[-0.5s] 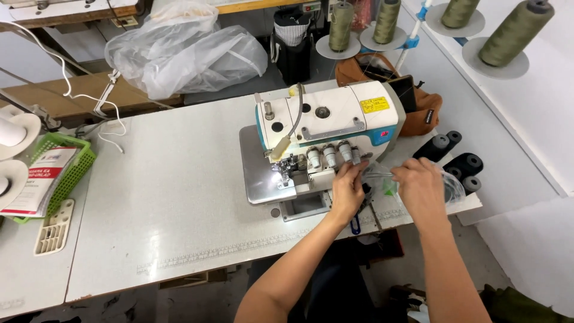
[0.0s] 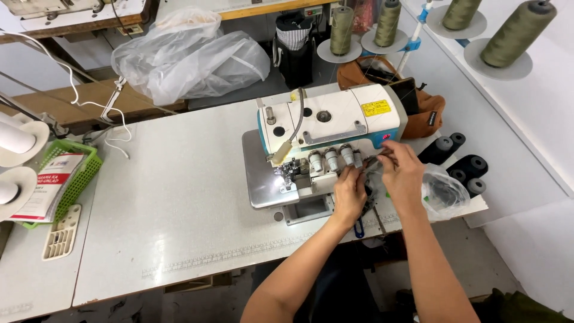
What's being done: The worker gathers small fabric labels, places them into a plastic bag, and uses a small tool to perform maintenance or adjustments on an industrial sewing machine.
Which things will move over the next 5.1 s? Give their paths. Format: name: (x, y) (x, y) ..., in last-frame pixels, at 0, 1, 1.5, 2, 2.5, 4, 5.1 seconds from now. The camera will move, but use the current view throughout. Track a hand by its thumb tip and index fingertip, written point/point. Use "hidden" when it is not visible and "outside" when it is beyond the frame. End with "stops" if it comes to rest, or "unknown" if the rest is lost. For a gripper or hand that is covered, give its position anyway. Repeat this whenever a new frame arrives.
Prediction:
clear plastic bag: (432, 190) (414, 189) (393, 185) (405, 187) (385, 191) (376, 188) (389, 181)
left hand: (359, 172)/(365, 169) (358, 201)/(373, 183) (374, 190)/(374, 181) (379, 197)/(386, 177) (368, 203)/(379, 198) (365, 181)/(364, 178) (386, 209)/(389, 187)
right hand: (379, 154)/(382, 143) (436, 187)/(441, 165) (387, 169)/(389, 166) (426, 159)/(427, 157) (383, 179)/(379, 174) (377, 165)/(375, 163) (401, 184)/(402, 179)

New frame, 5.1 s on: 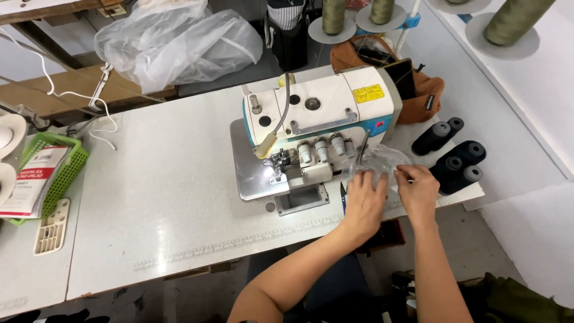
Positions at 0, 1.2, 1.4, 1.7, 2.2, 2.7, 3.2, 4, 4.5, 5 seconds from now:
clear plastic bag: (384, 169) (378, 170) (371, 172) (366, 174) (379, 174) (392, 177) (391, 190) (420, 185) (398, 174) (380, 183)
metal tweezers: (362, 148) (362, 147) (361, 148) (363, 151) (437, 152) hidden hidden hidden (404, 186) (400, 183)
bunch of black fabric labels: (356, 191) (356, 191) (356, 191) (356, 191) (356, 191) (356, 191) (356, 191) (388, 201) (379, 186) hidden
left hand: (381, 197)/(384, 175) (352, 177)/(349, 161) (343, 183)/(347, 166) (337, 188)/(344, 169) (344, 186)/(346, 185) (369, 188)/(375, 183) (383, 191)/(382, 177) (370, 206)/(390, 165) (374, 198)/(384, 165) (358, 178)/(362, 165)
right hand: (397, 171)/(398, 166) (364, 147)/(370, 143) (359, 137)/(367, 137) (364, 139)/(368, 141) (430, 153)/(424, 149) (376, 195)/(405, 170) (376, 205)/(382, 202) (425, 183)/(428, 195) (389, 183)/(393, 182) (391, 190)/(387, 174)

